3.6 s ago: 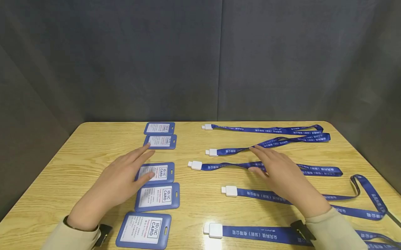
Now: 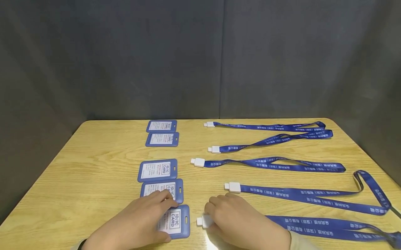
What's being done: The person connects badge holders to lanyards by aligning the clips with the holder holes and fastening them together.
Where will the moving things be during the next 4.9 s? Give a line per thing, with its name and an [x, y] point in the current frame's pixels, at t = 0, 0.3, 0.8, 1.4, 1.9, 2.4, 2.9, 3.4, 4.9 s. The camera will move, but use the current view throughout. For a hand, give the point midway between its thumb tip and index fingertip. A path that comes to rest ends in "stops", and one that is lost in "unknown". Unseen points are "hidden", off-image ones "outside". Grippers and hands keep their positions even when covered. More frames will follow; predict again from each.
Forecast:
blue lanyard with white clip: [296, 225] [294, 223] [290, 224] [291, 224] [296, 221] [306, 220] [308, 220] [306, 219] [294, 218]
right hand: [210, 217] [208, 214] [203, 215] [203, 216] [201, 218] [200, 220] [203, 217] [200, 216] [196, 214]

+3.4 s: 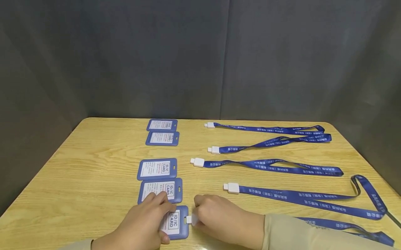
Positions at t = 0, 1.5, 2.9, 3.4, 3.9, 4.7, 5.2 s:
blue lanyard with white clip: [304, 221] [291, 219] [266, 222] stops
blue lanyard with white clip: [312, 203] [312, 203] [312, 203] [312, 203] [312, 203] [311, 202] [304, 199]
left hand: [176, 221] [176, 222] [177, 180] [169, 178] [164, 186] stops
right hand: [198, 215] [195, 214] [208, 188] [224, 172] [234, 174] [233, 185] [228, 182]

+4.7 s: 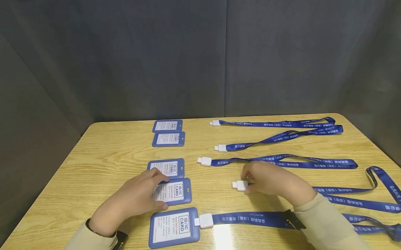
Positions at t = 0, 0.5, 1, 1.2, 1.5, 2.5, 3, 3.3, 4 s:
blue lanyard with white clip: [326, 198] [318, 195] [315, 196] [309, 196] [301, 196] [290, 194] stops
right hand: [242, 183] [237, 180] [233, 180] [228, 179] [216, 180] [204, 184] [207, 181] [206, 182] [204, 185]

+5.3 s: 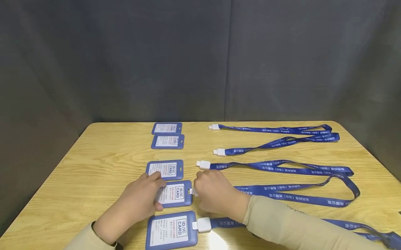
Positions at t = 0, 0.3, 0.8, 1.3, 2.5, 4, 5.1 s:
left hand: [168, 194] [169, 194] [168, 194] [168, 194] [165, 190] [175, 158] [172, 168]
right hand: [206, 190] [206, 191] [204, 191] [202, 190] [199, 190] [213, 158] [209, 164]

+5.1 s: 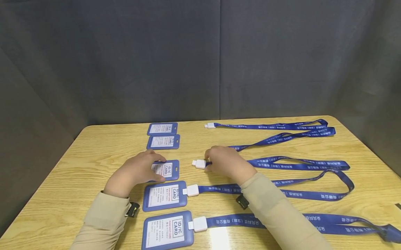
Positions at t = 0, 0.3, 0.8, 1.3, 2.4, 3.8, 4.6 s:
blue lanyard with white clip: [268, 162] [268, 163] [261, 163] [255, 162] [256, 161] [252, 160] [251, 160]
right hand: [205, 163] [204, 165] [198, 163] [191, 165] [192, 165] [189, 167] [186, 168]

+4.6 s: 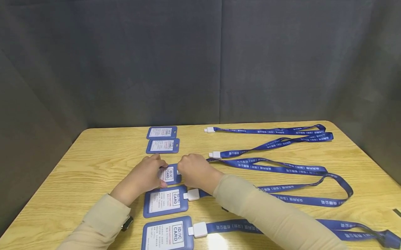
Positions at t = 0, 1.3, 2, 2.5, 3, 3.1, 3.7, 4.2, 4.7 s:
blue ID badge holder: [163, 146] [163, 146] [163, 146] [166, 146] [164, 150] [164, 151] [161, 153] stops
blue lanyard with white clip: [251, 164] [268, 167] stops
left hand: [170, 173] [170, 168] [172, 141] [171, 144] [170, 148] [169, 149] stops
right hand: [186, 171] [186, 160] [202, 145] [209, 145] [212, 149] [212, 149] [215, 152] [213, 152] [210, 152]

